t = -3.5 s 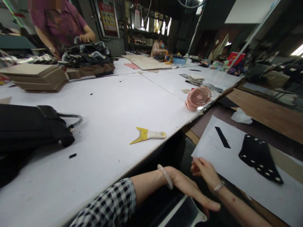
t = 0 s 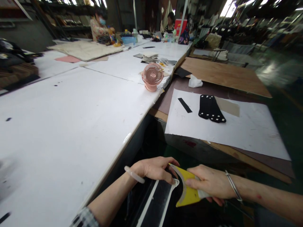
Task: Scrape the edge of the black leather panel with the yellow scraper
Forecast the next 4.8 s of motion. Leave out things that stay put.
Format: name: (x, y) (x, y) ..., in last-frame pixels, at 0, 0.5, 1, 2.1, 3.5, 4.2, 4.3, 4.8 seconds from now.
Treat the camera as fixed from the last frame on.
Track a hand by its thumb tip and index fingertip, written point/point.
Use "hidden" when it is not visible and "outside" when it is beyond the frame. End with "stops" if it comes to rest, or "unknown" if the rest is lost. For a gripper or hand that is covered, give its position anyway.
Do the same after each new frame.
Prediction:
yellow scraper with taped handle: (190, 190) (188, 191) (186, 192) (181, 194) (178, 169) (150, 159) (151, 161) (161, 151)
black leather bag with white-edged base panel: (159, 203) (159, 201) (160, 200) (158, 199) (154, 209) (161, 197) (162, 198) (159, 209)
left hand: (175, 188)/(179, 167) (176, 185)/(177, 159) (175, 182)/(178, 158) (170, 182)/(177, 155) (158, 174)/(163, 170) (158, 171)/(162, 165) (159, 171)/(164, 167) (158, 173)/(161, 179)
right hand: (187, 181)/(192, 186) (184, 182)/(189, 188) (184, 183)/(185, 190) (181, 184)/(181, 193) (171, 173)/(166, 172) (146, 168)/(150, 171) (149, 171)/(152, 173) (159, 155)/(162, 156)

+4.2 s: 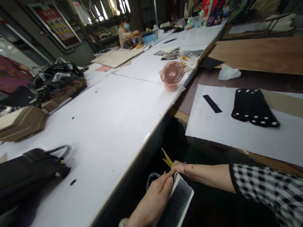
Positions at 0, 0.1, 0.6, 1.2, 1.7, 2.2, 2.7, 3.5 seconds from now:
yellow scraper with taped handle: (168, 160) (169, 162) (179, 154) (184, 163) (181, 166) (184, 171) (190, 179) (178, 162)
black leather bag with white-edged base panel: (176, 203) (177, 204) (174, 213) (176, 209) (176, 210) (176, 214) (175, 225) (170, 220)
left hand: (174, 176)/(179, 170) (175, 177)/(181, 173) (174, 178)/(177, 184) (171, 179)/(159, 157) (173, 178)/(176, 181) (172, 178)/(175, 185) (176, 182)/(179, 189) (172, 183)/(179, 183)
right hand: (164, 168)/(168, 172) (167, 172)/(171, 174) (177, 158)/(181, 159) (169, 158)/(180, 155) (163, 165)/(174, 158) (165, 165)/(176, 161) (169, 169)/(181, 169) (170, 174)/(172, 169)

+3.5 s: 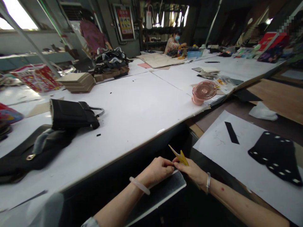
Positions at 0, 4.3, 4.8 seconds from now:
yellow scraper with taped handle: (182, 159) (126, 190) (120, 195)
left hand: (172, 170)/(177, 174) (131, 179)/(138, 181) (127, 188)/(130, 190)
right hand: (174, 162)/(174, 163) (109, 187)/(124, 181) (98, 206)/(115, 190)

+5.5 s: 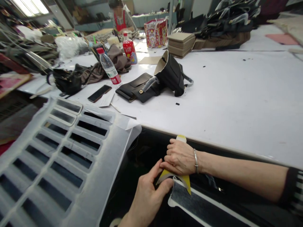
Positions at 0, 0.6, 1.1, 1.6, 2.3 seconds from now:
yellow scraper with taped handle: (180, 175) (181, 175) (185, 178) (189, 190) (186, 166)
black leather bag with white-edged base panel: (206, 211) (200, 212) (201, 212) (215, 216) (215, 212)
left hand: (167, 175)/(162, 159) (172, 182)/(170, 189) (173, 183)/(173, 188) (173, 174)/(179, 190) (177, 183)/(186, 175)
right hand: (160, 165)/(173, 164) (161, 166)/(173, 166) (165, 167)/(177, 168) (171, 170)/(183, 177) (178, 180)/(174, 168)

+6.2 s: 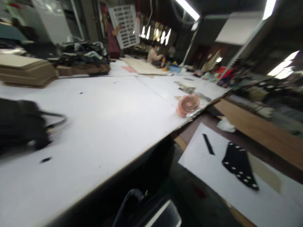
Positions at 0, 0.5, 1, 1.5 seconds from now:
black leather bag with white-edged base panel: (159, 216) (159, 216) (159, 216) outside

